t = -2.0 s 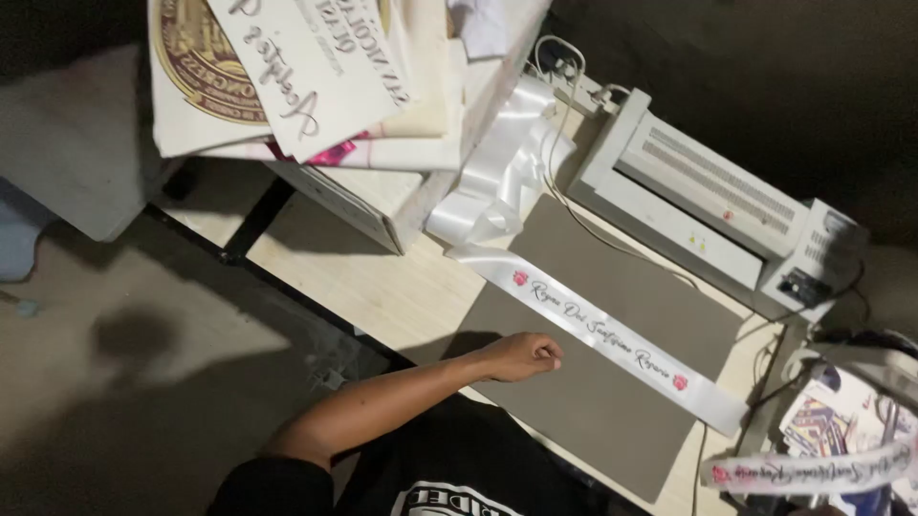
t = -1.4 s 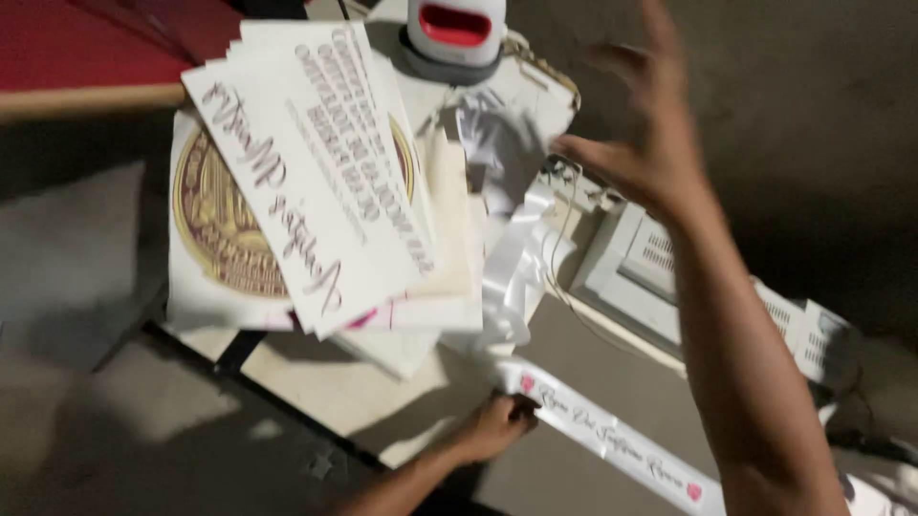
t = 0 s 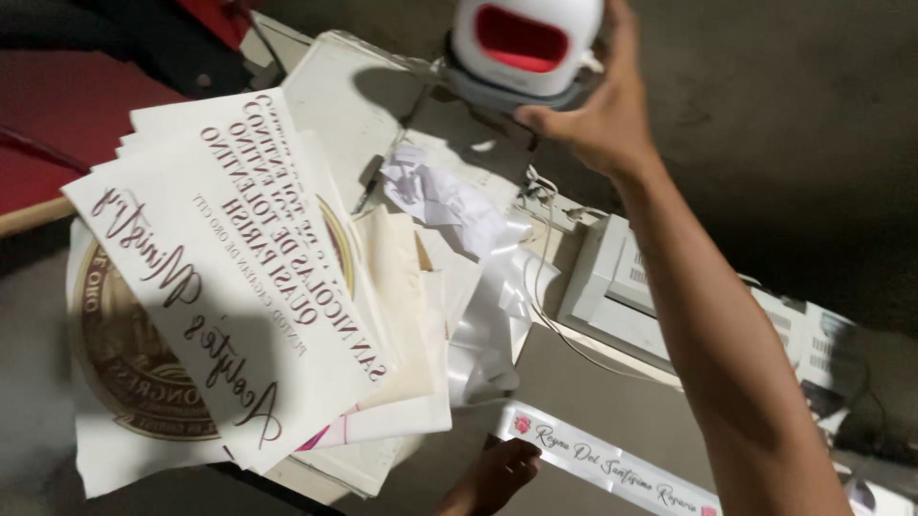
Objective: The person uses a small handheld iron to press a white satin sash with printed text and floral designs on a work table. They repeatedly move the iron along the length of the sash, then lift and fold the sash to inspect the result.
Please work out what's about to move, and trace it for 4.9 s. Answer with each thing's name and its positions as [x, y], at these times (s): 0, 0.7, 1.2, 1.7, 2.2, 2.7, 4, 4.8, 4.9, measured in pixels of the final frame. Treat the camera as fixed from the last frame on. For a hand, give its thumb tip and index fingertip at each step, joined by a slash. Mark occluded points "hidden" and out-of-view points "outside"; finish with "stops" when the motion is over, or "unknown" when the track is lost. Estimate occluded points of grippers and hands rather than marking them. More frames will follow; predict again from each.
white and red mini iron: [525, 29] [778, 285] [742, 313] [738, 314] [741, 309] [744, 313] [738, 298] [726, 288] [730, 286]
gray perforated iron base: [516, 95] [743, 303] [719, 326] [734, 311] stops
left hand: [531, 468]/[532, 458] [541, 480]/[543, 468] [547, 486]/[548, 474] [548, 479]/[549, 465] [593, 411]/[594, 395] [673, 326]/[690, 305] [643, 275]/[635, 271] [638, 275]/[645, 228] [639, 275]/[646, 229]
right hand: [518, 126]/[601, 0] [723, 310]/[830, 305] [699, 328]/[779, 336] [748, 324]/[820, 322] [740, 309]/[781, 285] [739, 301]/[781, 285] [757, 326]/[749, 271] [730, 270]/[771, 292] [729, 272]/[768, 279]

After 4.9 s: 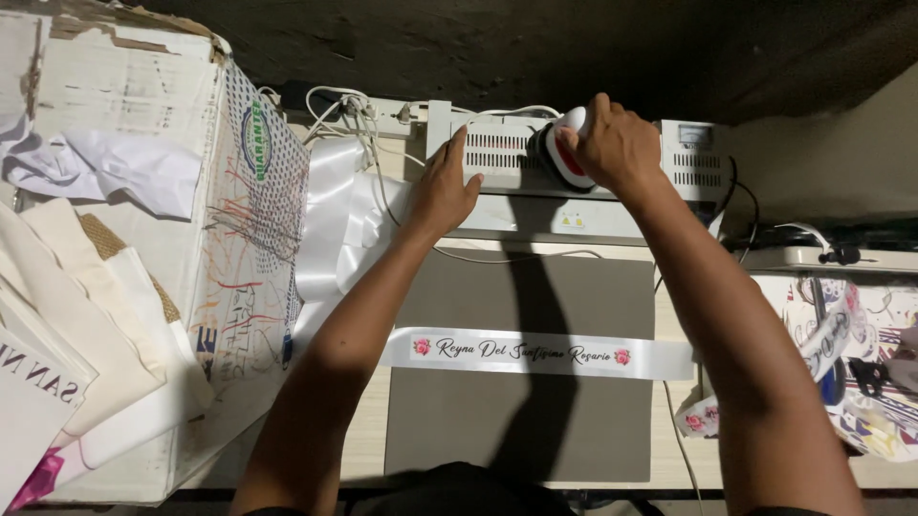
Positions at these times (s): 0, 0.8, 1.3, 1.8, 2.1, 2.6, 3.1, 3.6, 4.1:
white and red mini iron: [572, 145] [583, 143] [577, 293] [509, 360] [504, 356] [501, 357] [507, 355] [496, 360] [487, 359]
left hand: [479, 176]/[460, 125] [471, 353]/[474, 342] [435, 407]/[434, 384] [437, 406]/[431, 375] [439, 407]/[432, 375] [439, 400]/[432, 371] stops
right hand: [562, 130]/[604, 119] [574, 129]/[603, 111] [572, 311]/[594, 270] [495, 365]/[509, 337] [491, 346]/[501, 325] [491, 353]/[498, 331] [514, 339]/[512, 321] [488, 352]/[493, 335] [477, 352]/[483, 335]

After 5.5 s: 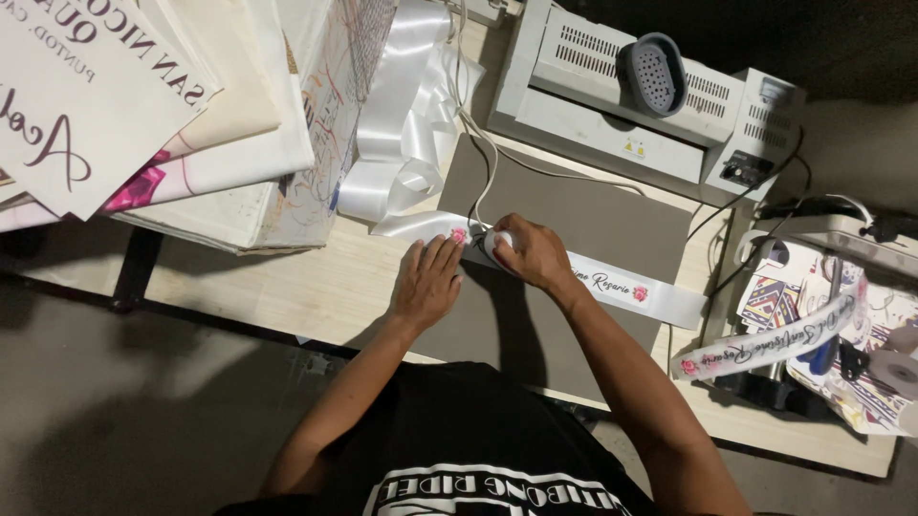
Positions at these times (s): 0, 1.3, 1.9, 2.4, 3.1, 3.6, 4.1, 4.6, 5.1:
white and red mini iron: [501, 247] [476, 239] [460, 240] [458, 239] [458, 237] [470, 237] [498, 242] [525, 251] [546, 259]
left hand: [461, 279]/[458, 245] [445, 278]/[437, 250] [443, 277]/[431, 260] [441, 278]/[432, 258] [439, 277]/[430, 257] [436, 274]/[431, 255] stops
right hand: [496, 237]/[500, 228] [471, 234]/[475, 222] [456, 237]/[458, 224] [453, 233]/[456, 222] [454, 237]/[455, 222] [464, 239]/[465, 226] [494, 242]/[493, 228] [523, 250]/[519, 235] [548, 258]/[543, 245]

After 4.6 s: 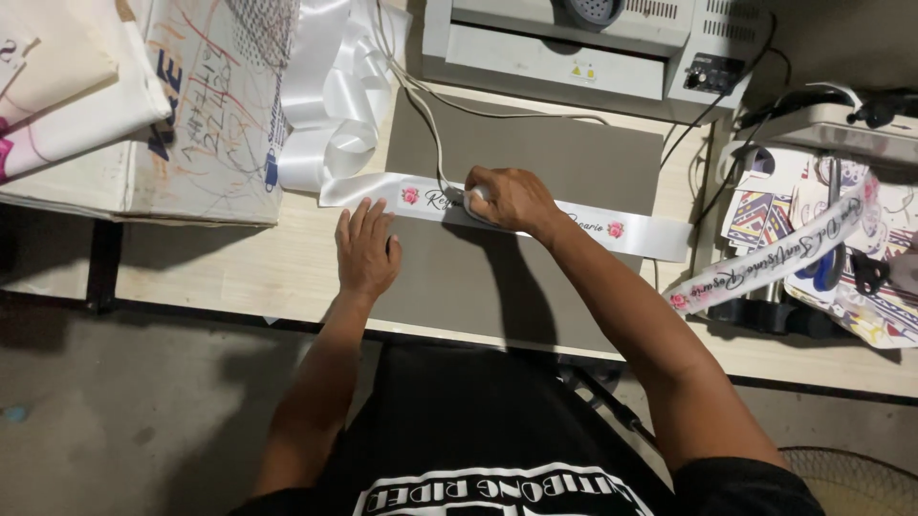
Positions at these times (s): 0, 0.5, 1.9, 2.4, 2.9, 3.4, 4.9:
white and red mini iron: [480, 201] [505, 206] [559, 216] [585, 221] [595, 222] stops
right hand: [477, 200]/[473, 186] [505, 204]/[500, 192] [560, 214]/[555, 202] [588, 218]/[581, 207] [598, 219]/[591, 205] [601, 219]/[596, 206] [593, 207]/[610, 210]

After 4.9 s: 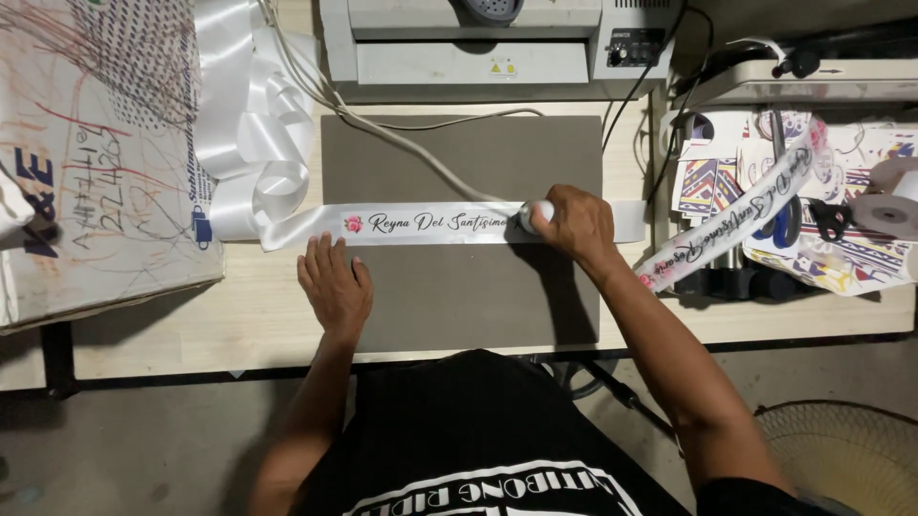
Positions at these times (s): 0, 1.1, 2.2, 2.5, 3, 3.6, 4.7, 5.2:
white and red mini iron: [541, 218] [525, 223] [529, 221] [544, 217] [503, 224] [483, 223] [458, 224] [441, 223]
right hand: [534, 206]/[553, 205] [519, 214]/[537, 212] [520, 212]/[540, 212] [538, 207]/[557, 207] [495, 214]/[516, 215] [477, 214]/[498, 213] [452, 212]/[471, 211] [434, 213]/[455, 211]

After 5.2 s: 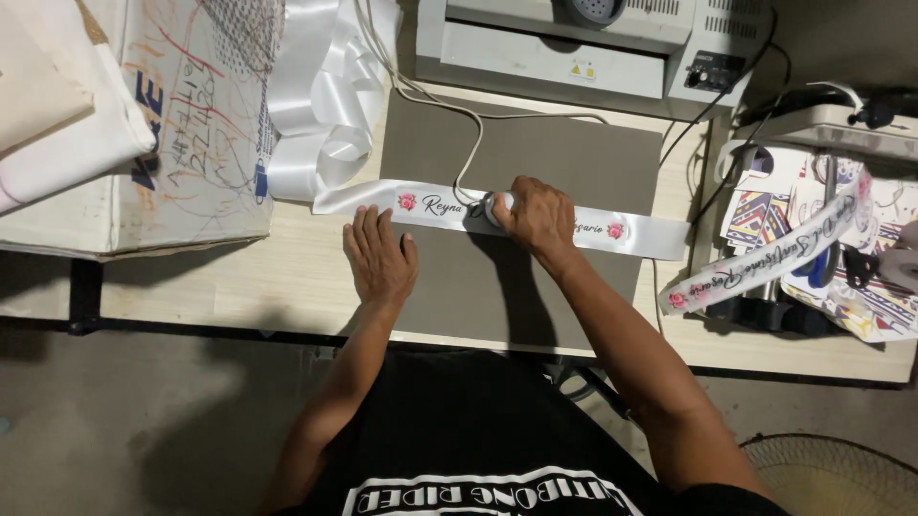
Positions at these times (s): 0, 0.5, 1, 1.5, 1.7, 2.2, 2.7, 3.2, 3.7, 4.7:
white and red mini iron: [502, 209] [480, 208] [463, 206] [460, 202] [453, 203] [432, 200] [412, 197] [397, 191] [393, 198] [426, 204]
left hand: [408, 236]/[386, 211] [409, 236]/[386, 210] [407, 236]/[384, 209] [405, 240]/[384, 205] [400, 244]/[383, 207] [400, 246]/[382, 209] [398, 247]/[380, 216] [399, 246]/[381, 224] [397, 247]/[379, 225] [391, 246]/[374, 210]
right hand: [497, 198]/[517, 199] [475, 197]/[495, 197] [456, 193]/[478, 193] [449, 193]/[474, 195] [447, 193]/[472, 198] [425, 189]/[449, 195] [402, 184]/[426, 186] [390, 176]/[415, 181] [385, 186]/[411, 188] [416, 193]/[439, 195]

